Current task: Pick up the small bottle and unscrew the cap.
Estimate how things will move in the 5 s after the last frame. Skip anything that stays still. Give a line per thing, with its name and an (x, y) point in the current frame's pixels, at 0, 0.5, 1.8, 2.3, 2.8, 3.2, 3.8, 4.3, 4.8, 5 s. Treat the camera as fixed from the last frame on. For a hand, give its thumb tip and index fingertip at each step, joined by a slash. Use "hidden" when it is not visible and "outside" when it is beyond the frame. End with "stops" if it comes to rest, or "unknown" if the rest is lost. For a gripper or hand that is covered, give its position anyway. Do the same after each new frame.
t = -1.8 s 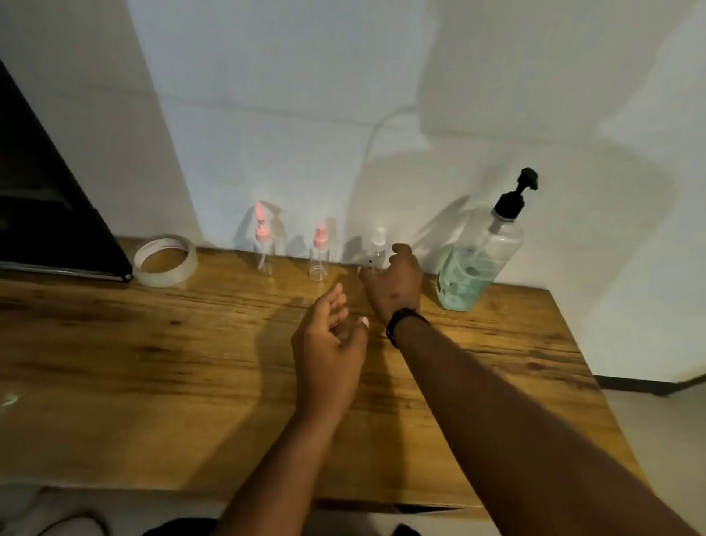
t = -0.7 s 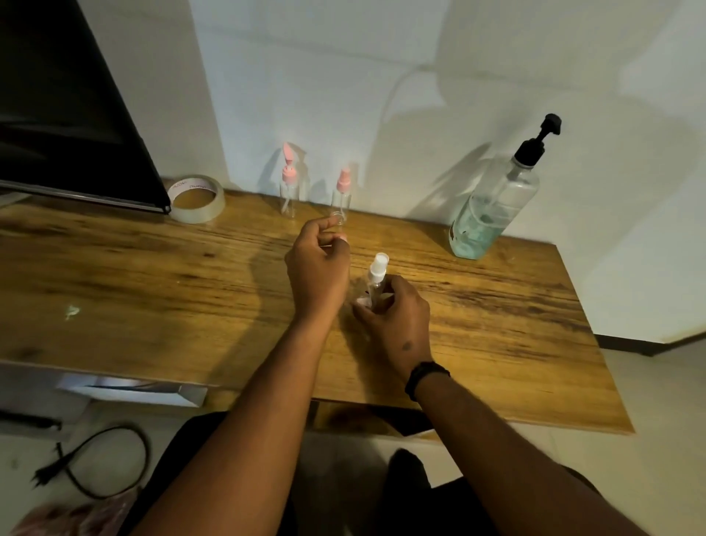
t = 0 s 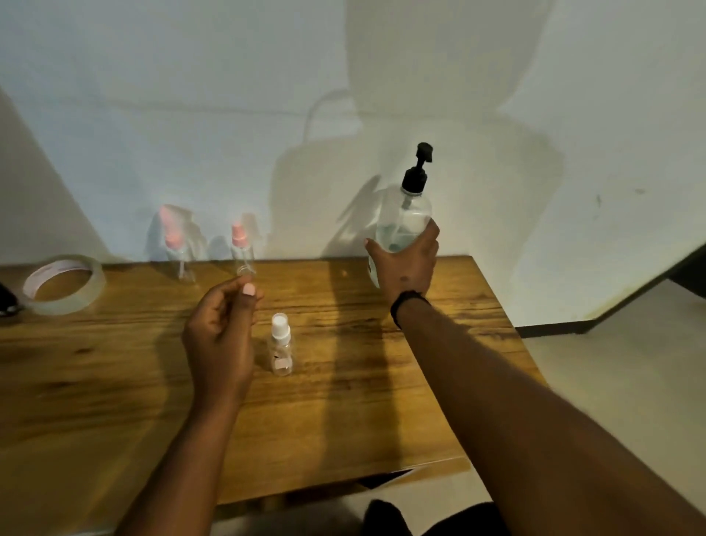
small clear plastic bottle: (281, 355) (281, 355) (281, 355) (286, 357) (281, 300) hidden hidden hidden hidden hidden
white spray cap with dip tube: (280, 326) (280, 326) (280, 326) (293, 318) (285, 262) hidden hidden hidden hidden hidden
large hand sanitizer bottle with black pump: (402, 230) (402, 250) (415, 320) stops
left hand: (244, 289)/(248, 276) (254, 287)/(263, 279) (245, 315)/(258, 291) (292, 343)/(295, 320) (304, 296)/(289, 260) unknown
right hand: (368, 239)/(421, 221) (370, 262)/(412, 252) (306, 345)/(321, 328) (276, 329)/(297, 328) (263, 275)/(285, 276) unknown

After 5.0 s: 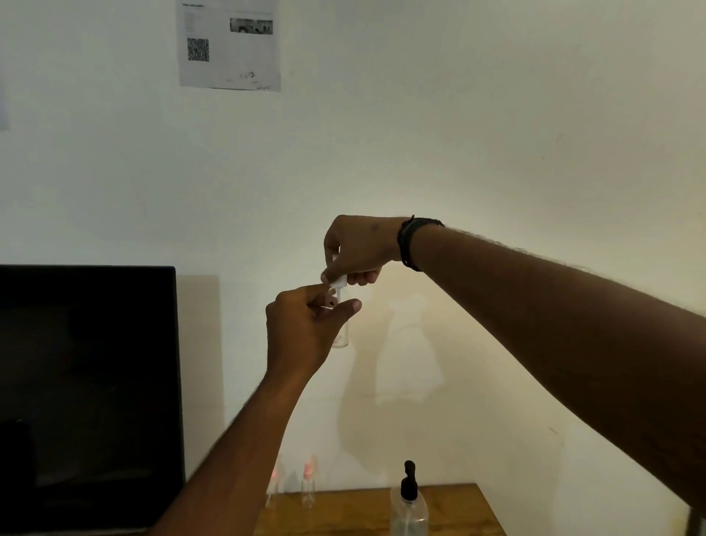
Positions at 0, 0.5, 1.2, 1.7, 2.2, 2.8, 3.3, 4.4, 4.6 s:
small clear plastic bottle: (340, 319) (343, 319) (345, 322) (348, 323) (347, 326) (343, 332) (341, 362) (303, 522) (306, 515)
white spray cap with dip tube: (339, 276) (342, 276) (344, 277) (347, 281) (345, 282) (353, 259) (387, 267) outside outside
left hand: (354, 298)/(335, 303) (357, 299)/(338, 308) (360, 301)/(341, 306) (362, 303)/(343, 311) (360, 306)/(343, 311) (358, 319)/(340, 310) (353, 351)/(336, 340) (316, 528)/(300, 511) (318, 523)/(301, 505)
right hand: (330, 275)/(342, 276) (332, 276)/(342, 274) (321, 281)/(336, 271) (326, 287)/(330, 274) (324, 285)/(336, 277) (344, 258)/(351, 260) (381, 260)/(388, 269) outside outside

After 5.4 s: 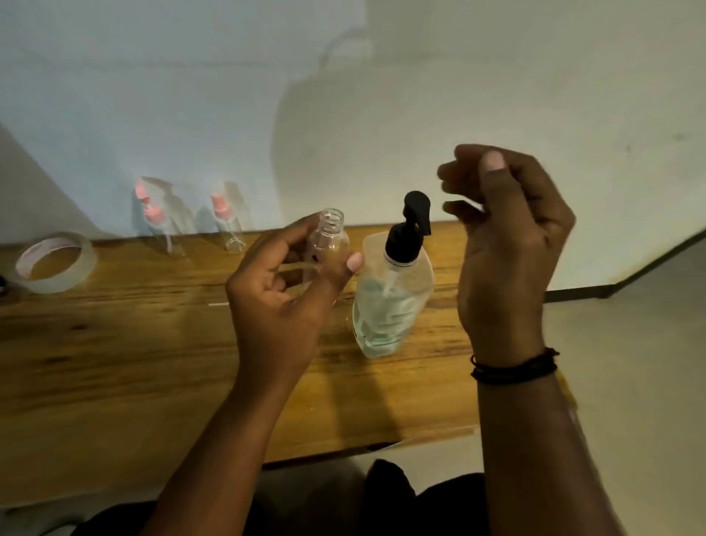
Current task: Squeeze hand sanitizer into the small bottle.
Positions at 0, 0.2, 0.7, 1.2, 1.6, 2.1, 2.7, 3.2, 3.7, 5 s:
small clear plastic bottle: (327, 250) (337, 262) (323, 257) (336, 257) (337, 249) (344, 249) (343, 238) (345, 234) (334, 236) (337, 235)
left hand: (347, 251)/(315, 210) (356, 264)/(328, 225) (345, 264)/(318, 226) (358, 265)/(329, 223) (359, 262)/(317, 216) (365, 262)/(323, 221) (362, 245)/(333, 196) (361, 253)/(326, 205) (346, 252)/(315, 208) (349, 257)/(312, 213)
right hand: (494, 166)/(466, 160) (452, 195)/(424, 173) (425, 199)/(419, 179) (409, 207)/(416, 191) (421, 196)/(419, 197) (435, 184)/(409, 202) (415, 184)/(414, 201) (432, 181)/(414, 216) (430, 184)/(417, 225) (426, 182)/(414, 224)

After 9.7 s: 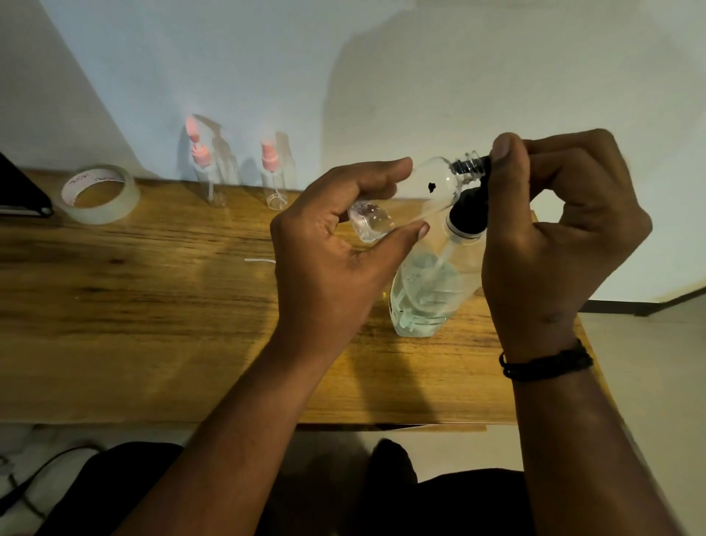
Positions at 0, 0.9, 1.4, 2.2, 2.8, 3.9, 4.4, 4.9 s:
right hand: (522, 144)/(494, 181) (520, 154)/(493, 197) (525, 147)/(498, 194) (516, 150)/(488, 185) (516, 147)/(488, 186) (514, 157)/(486, 195) (505, 157)/(480, 192) (517, 152)/(489, 187)

